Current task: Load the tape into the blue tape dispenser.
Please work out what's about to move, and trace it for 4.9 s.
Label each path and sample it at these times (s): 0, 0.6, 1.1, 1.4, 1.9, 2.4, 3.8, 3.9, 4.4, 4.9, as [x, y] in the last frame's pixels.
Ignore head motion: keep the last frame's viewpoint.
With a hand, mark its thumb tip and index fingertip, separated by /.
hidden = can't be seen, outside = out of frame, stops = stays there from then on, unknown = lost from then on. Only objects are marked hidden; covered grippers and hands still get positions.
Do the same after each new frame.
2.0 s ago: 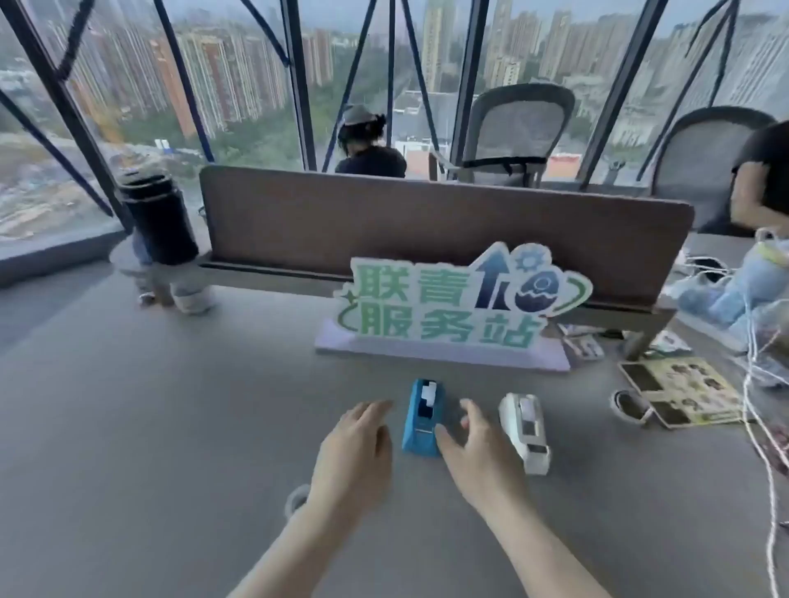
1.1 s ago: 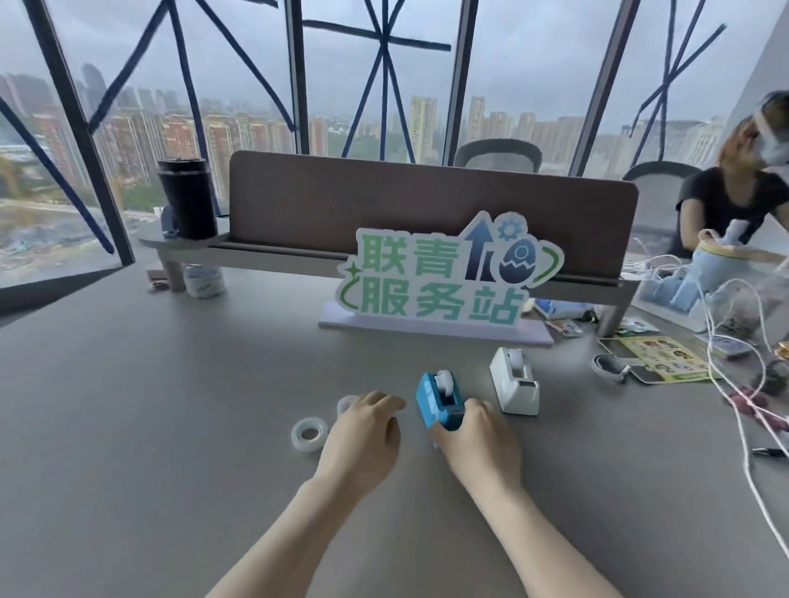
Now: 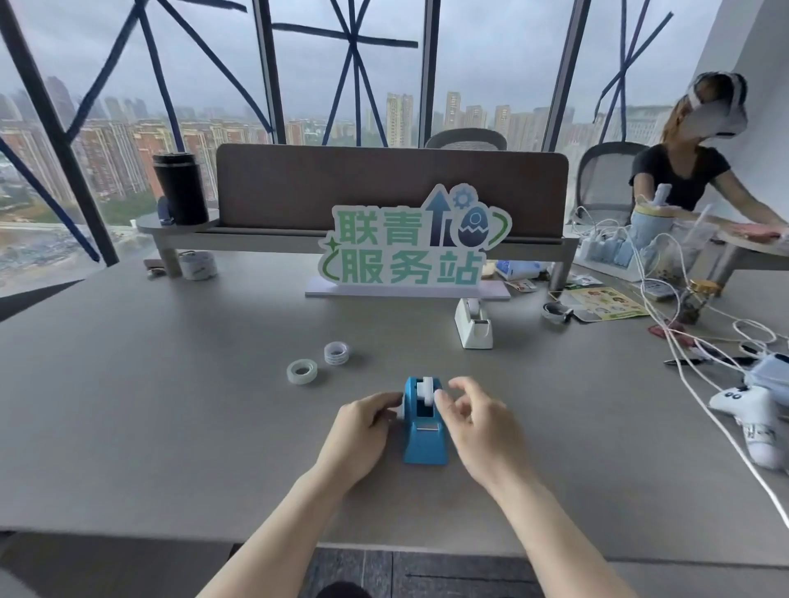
thin white tape roll: [427, 390] [426, 387] [428, 372] [424, 361] [400, 378] [358, 394] [355, 394] hidden hidden hidden
printed tape roll: [337, 353] [337, 353] [337, 353] [337, 353] [337, 353] [337, 353] [394, 345] [405, 347] [435, 350] [431, 359]
small white tape spindle: hidden hidden [420, 373] [415, 362] [391, 377] [315, 385] [372, 351] [391, 351] [425, 350] hidden
left hand: [377, 419]/[408, 397] [385, 432]/[410, 381] [399, 407]/[416, 382] [405, 362]/[414, 370] [393, 376]/[392, 386] [318, 380]/[317, 383] [370, 360]/[370, 347] [389, 360]/[390, 346] [429, 360]/[428, 349] [428, 367]/[429, 357]
right hand: [436, 394]/[447, 385] [423, 402]/[420, 379] [425, 388]/[422, 362] [418, 381]/[416, 345] [394, 395]/[392, 362] [355, 402]/[358, 383] [387, 358]/[387, 333] [398, 361]/[399, 334] [430, 363]/[430, 337] [430, 369]/[430, 344]

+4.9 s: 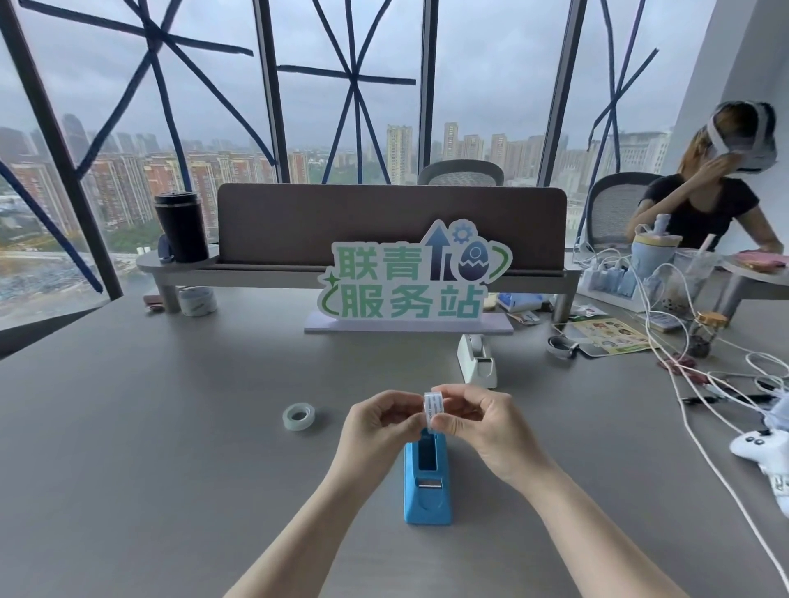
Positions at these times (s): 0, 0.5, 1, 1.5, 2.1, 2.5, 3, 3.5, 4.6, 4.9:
printed tape roll: [433, 408] [432, 419] [429, 424] [427, 427] [426, 436] stops
left hand: [429, 418]/[430, 407] [424, 427]/[428, 417] [393, 435]/[409, 428] [400, 435]/[417, 417] [394, 439]/[421, 424] [390, 438]/[420, 423] [392, 438]/[422, 424] [394, 439]/[425, 424] [395, 437]/[426, 425] [404, 436]/[428, 426]
right hand: [431, 421]/[431, 392] [426, 426]/[426, 407] [423, 425]/[427, 418] [417, 426]/[420, 425] [421, 437]/[425, 416] [426, 420]/[429, 422] [437, 418]/[429, 423] [424, 421]/[427, 425] [432, 490]/[440, 496] [433, 512]/[439, 515]

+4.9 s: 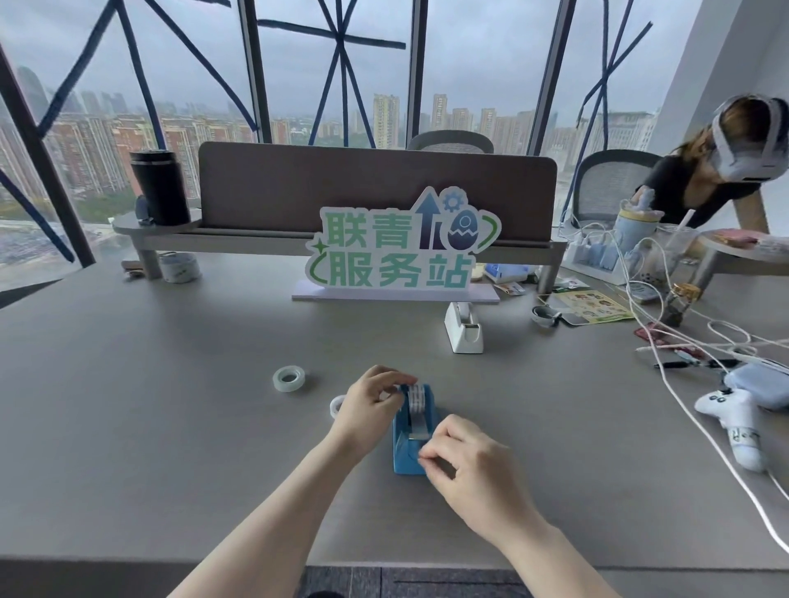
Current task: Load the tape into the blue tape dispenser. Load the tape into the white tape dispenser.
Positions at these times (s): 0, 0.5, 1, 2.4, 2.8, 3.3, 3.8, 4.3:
blue tape dispenser: [413, 433] [414, 432] [415, 431] [399, 328] stops
white tape dispenser: [464, 328] [464, 328] [464, 328] [464, 328] [464, 328] [467, 332] [472, 396] [459, 419]
printed tape roll: [417, 398] [417, 398] [417, 398] [400, 310] stops
wide white tape roll: [462, 311] [462, 311] [462, 311] [462, 311] [462, 311] [468, 319] [466, 375] [452, 392]
left hand: [395, 393]/[418, 384] [402, 395]/[418, 384] [381, 428]/[395, 387] [387, 349]/[386, 316] [416, 360]/[431, 349] [426, 366]/[439, 353] [426, 396]/[438, 377] [419, 420]/[440, 395]
right hand: [422, 462]/[428, 464] [420, 461]/[428, 464] [439, 461]/[441, 410] [424, 337]/[419, 316] [461, 329]/[482, 333] [465, 344]/[478, 350] [456, 408]/[482, 415] [437, 433]/[471, 430]

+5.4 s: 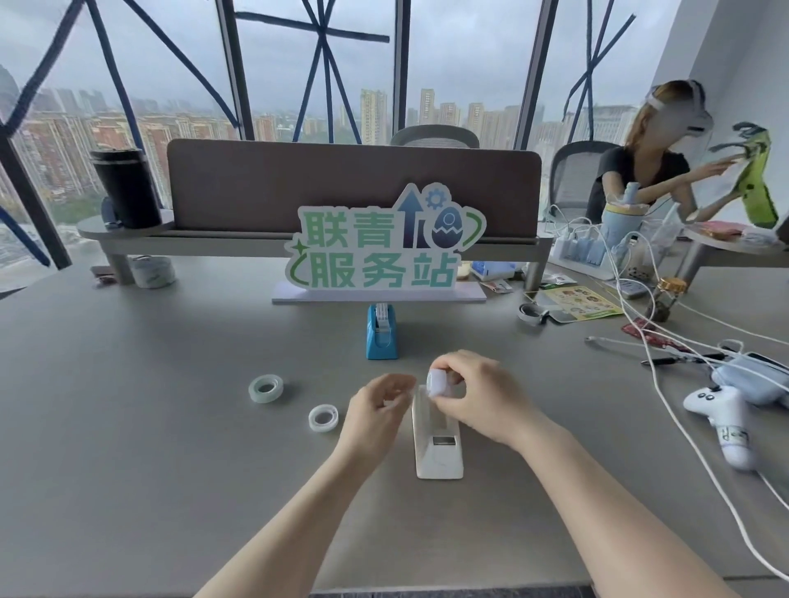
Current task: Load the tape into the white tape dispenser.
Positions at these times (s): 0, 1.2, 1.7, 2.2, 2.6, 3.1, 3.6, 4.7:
greenish clear tape roll: [266, 388] [266, 388] [266, 388] [266, 388] [266, 388] [266, 388] [264, 388] [430, 367]
wide white tape roll: [438, 382] [405, 398] [392, 397] [392, 397] [347, 423] [344, 434] [344, 434] hidden
small white tape spindle: hidden [394, 398] [379, 398] [333, 400] [296, 411] [259, 406] [219, 405] [420, 370]
left hand: [406, 397]/[418, 386] [398, 407]/[396, 405] [378, 407]/[375, 396] [331, 409]/[329, 405] [294, 417]/[287, 423] [258, 411]/[248, 418] [224, 413]/[219, 410] [417, 381]/[422, 372]
right hand: [437, 395]/[434, 381] [404, 411]/[393, 386] [398, 407]/[390, 389] [395, 400]/[386, 392] [351, 422]/[347, 416] [310, 395]/[303, 373] [259, 391]/[256, 373] [433, 374]/[426, 350]

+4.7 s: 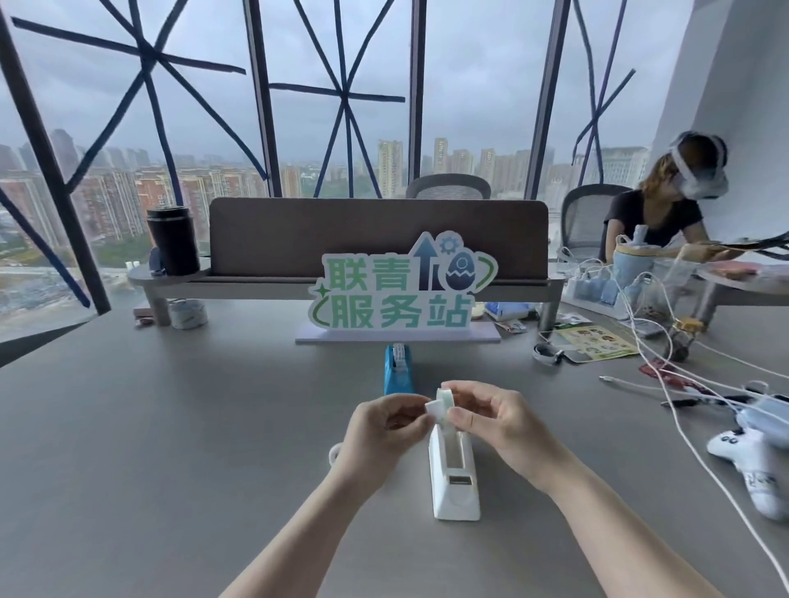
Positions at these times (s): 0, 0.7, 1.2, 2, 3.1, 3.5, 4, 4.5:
greenish clear tape roll: [445, 406] [449, 409] [446, 411] [452, 421] [453, 426] [453, 428] [454, 430] [453, 436]
left hand: [433, 419]/[437, 411] [437, 424]/[441, 411] [437, 416]/[444, 407] [445, 425]/[455, 417] [447, 425]/[449, 415] stops
right hand: [447, 412]/[441, 389] [453, 411]/[445, 388] [449, 417]/[444, 386] [459, 418]/[453, 400] [452, 419]/[453, 416] [452, 419]/[454, 424] stops

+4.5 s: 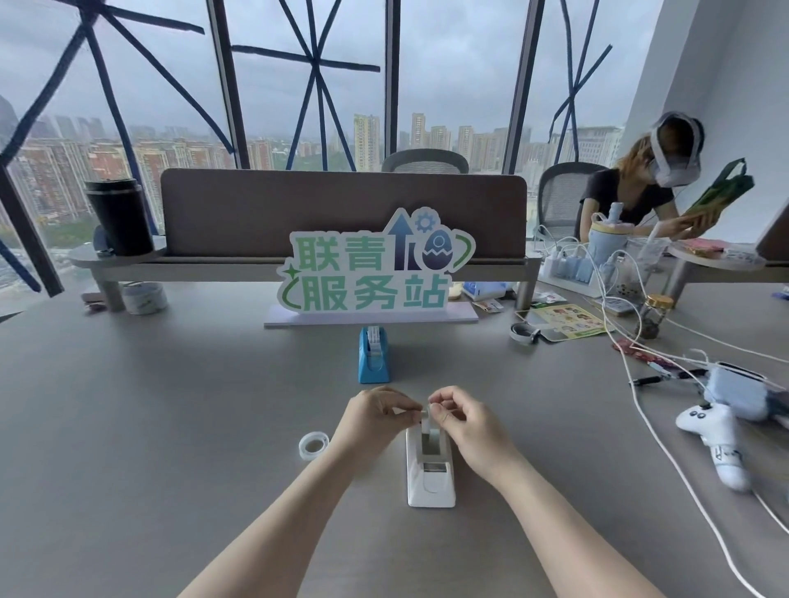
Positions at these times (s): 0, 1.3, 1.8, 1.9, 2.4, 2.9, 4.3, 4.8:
white tape dispenser: [430, 464] [430, 464] [430, 467] [430, 469] [427, 467] [427, 465] [430, 355] [432, 352]
greenish clear tape roll: [429, 422] [429, 426] [430, 430] [430, 429] [434, 433] [433, 433] [431, 337] [432, 335]
left hand: [423, 413]/[422, 405] [401, 439]/[425, 406] [399, 453]/[438, 408] [399, 452]/[440, 410] [400, 454]/[435, 413] [397, 453]/[431, 413] [421, 380]/[424, 355] [420, 372]/[427, 346]
right hand: [431, 407]/[429, 408] [436, 419]/[438, 422] [439, 436]/[445, 444] [438, 444]/[443, 454] [438, 493]/[441, 503] [433, 513]/[446, 525] [440, 380]/[437, 353] [441, 375]/[445, 349]

